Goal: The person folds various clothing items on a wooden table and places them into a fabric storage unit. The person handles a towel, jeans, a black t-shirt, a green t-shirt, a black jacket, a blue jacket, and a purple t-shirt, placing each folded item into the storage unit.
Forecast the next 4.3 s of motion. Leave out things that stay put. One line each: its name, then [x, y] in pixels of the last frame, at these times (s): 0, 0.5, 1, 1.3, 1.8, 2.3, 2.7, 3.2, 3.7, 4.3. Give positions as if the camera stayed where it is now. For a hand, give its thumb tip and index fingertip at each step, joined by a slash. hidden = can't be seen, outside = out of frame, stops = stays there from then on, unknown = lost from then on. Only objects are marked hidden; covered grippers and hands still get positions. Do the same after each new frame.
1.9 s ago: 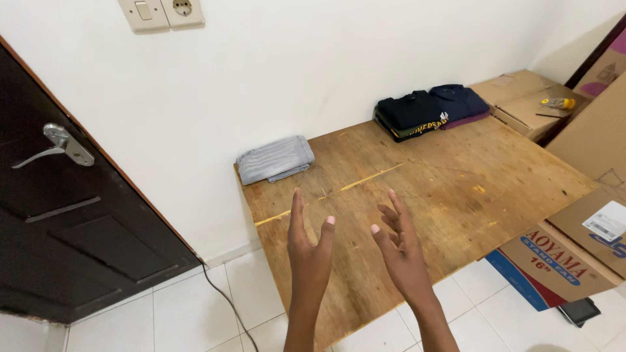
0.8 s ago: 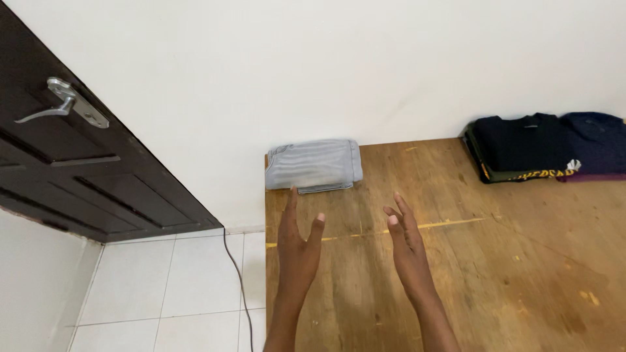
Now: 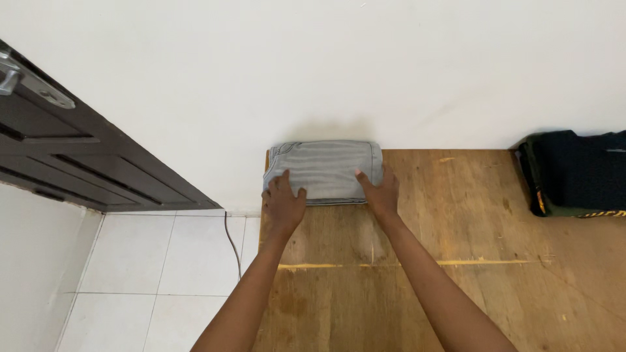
folded light grey jeans: [323, 172] [329, 192] [335, 272] [334, 282] [256, 305] outside outside outside outside outside
left hand: [305, 190]/[284, 172] [298, 207]/[263, 186] [293, 276]/[270, 266] [289, 282]/[284, 271] outside/[179, 310] outside outside outside unknown
right hand: [356, 172]/[385, 162] [366, 204]/[377, 196] [380, 286]/[387, 269] [379, 275]/[379, 270] [320, 298]/[318, 259] outside/[159, 321] outside outside outside outside

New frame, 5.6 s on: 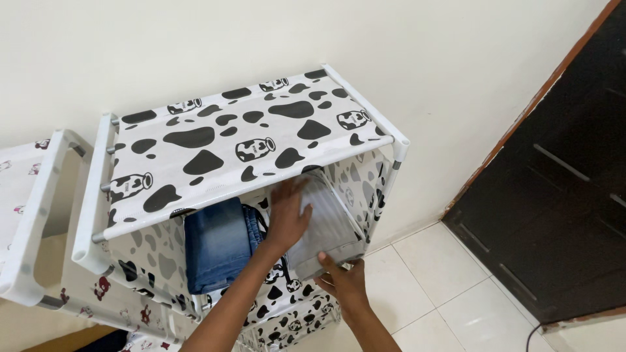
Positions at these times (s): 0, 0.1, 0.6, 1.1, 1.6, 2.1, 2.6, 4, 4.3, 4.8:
left hand: [308, 208]/[304, 180] [319, 215]/[323, 194] [317, 209]/[319, 185] [314, 189]/[309, 175] [315, 191]/[314, 174] [319, 193]/[306, 173] [317, 193]/[296, 171] [569, 283]/[557, 263] outside outside
right hand: [321, 255]/[341, 254] [319, 254]/[349, 249] [304, 247]/[319, 219] [305, 247]/[317, 219] [304, 247]/[316, 220] [304, 247]/[316, 221] [296, 238]/[320, 203] outside outside outside

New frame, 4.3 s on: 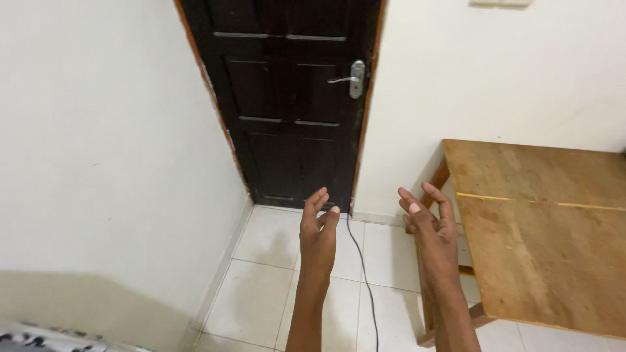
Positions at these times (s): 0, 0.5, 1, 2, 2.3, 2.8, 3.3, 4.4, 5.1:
left hand: [337, 210]/[325, 191] [445, 192]/[427, 168] [544, 201]/[528, 179] outside outside outside outside outside outside
right hand: [415, 205]/[422, 188] [527, 204]/[535, 182] outside outside outside outside outside outside outside

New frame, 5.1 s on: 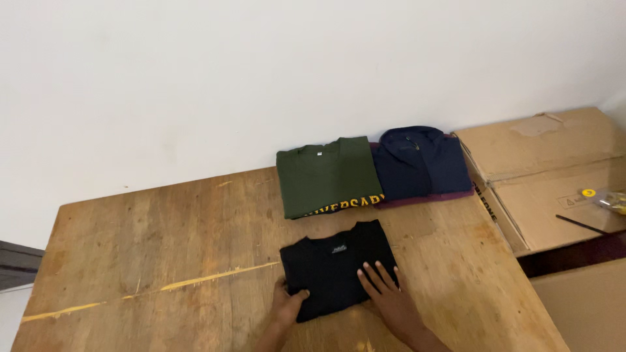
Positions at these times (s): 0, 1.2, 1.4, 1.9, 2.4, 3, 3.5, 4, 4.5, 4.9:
black t-shirt with white logo: [338, 271] [341, 278] [321, 280] [190, 315] outside outside outside hidden hidden outside
left hand: [309, 288]/[288, 275] [298, 272]/[290, 263] [275, 272]/[269, 262] [110, 345]/[111, 326] outside outside unknown
right hand: [380, 298]/[358, 269] [379, 258]/[391, 250] [360, 261]/[358, 260] [243, 255]/[243, 238] outside/[1, 337] outside outside outside outside outside

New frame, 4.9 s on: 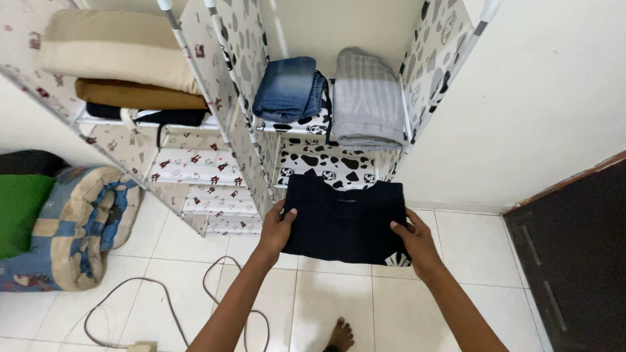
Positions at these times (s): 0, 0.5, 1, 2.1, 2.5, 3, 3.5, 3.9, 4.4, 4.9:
black t-shirt with white logo: [345, 222] [330, 173] [329, 168] [322, 163] [322, 163] [322, 163] [322, 163] hidden hidden hidden
left hand: [294, 210]/[291, 200] [297, 164]/[289, 156] [321, 172]/[316, 156] [316, 192]/[307, 182] [336, 173]/[323, 158] [405, 222]/[396, 193] outside outside unknown
right hand: [391, 224]/[396, 206] [366, 173]/[368, 168] [341, 173]/[353, 158] [343, 195]/[357, 189] [373, 181]/[392, 172] [474, 242]/[492, 240] outside unknown

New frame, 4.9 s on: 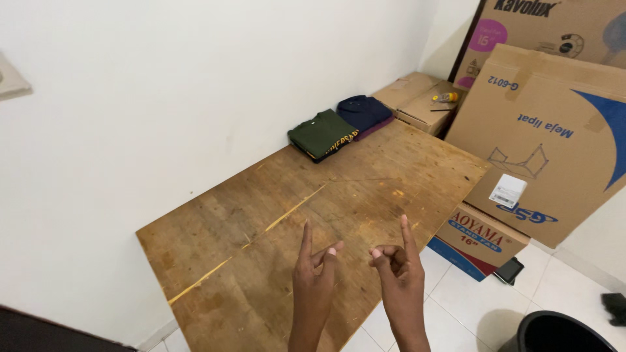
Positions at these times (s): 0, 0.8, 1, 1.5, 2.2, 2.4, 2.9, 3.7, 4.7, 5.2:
green t-shirt with yellow lettering: [323, 134] [323, 134] [323, 134] [323, 134] [323, 134] [323, 134] [323, 134] [311, 153] [325, 141] [312, 147]
left hand: [332, 249]/[305, 220] [386, 164]/[362, 151] [376, 151]/[353, 138] [342, 140]/[327, 129] [319, 150]/[305, 144] [311, 148]/[294, 143] [304, 140]/[290, 137] [301, 171]/[290, 178] [305, 152]/[299, 158] [297, 166]/[278, 159]
right hand: [375, 253]/[406, 216] [417, 153]/[433, 127] [401, 142]/[412, 117] [366, 137]/[362, 120] [329, 146]/[325, 133] [332, 138]/[328, 122] [325, 134]/[321, 121] [334, 145]/[331, 135] [341, 121]/[333, 124] [318, 130]/[308, 118]

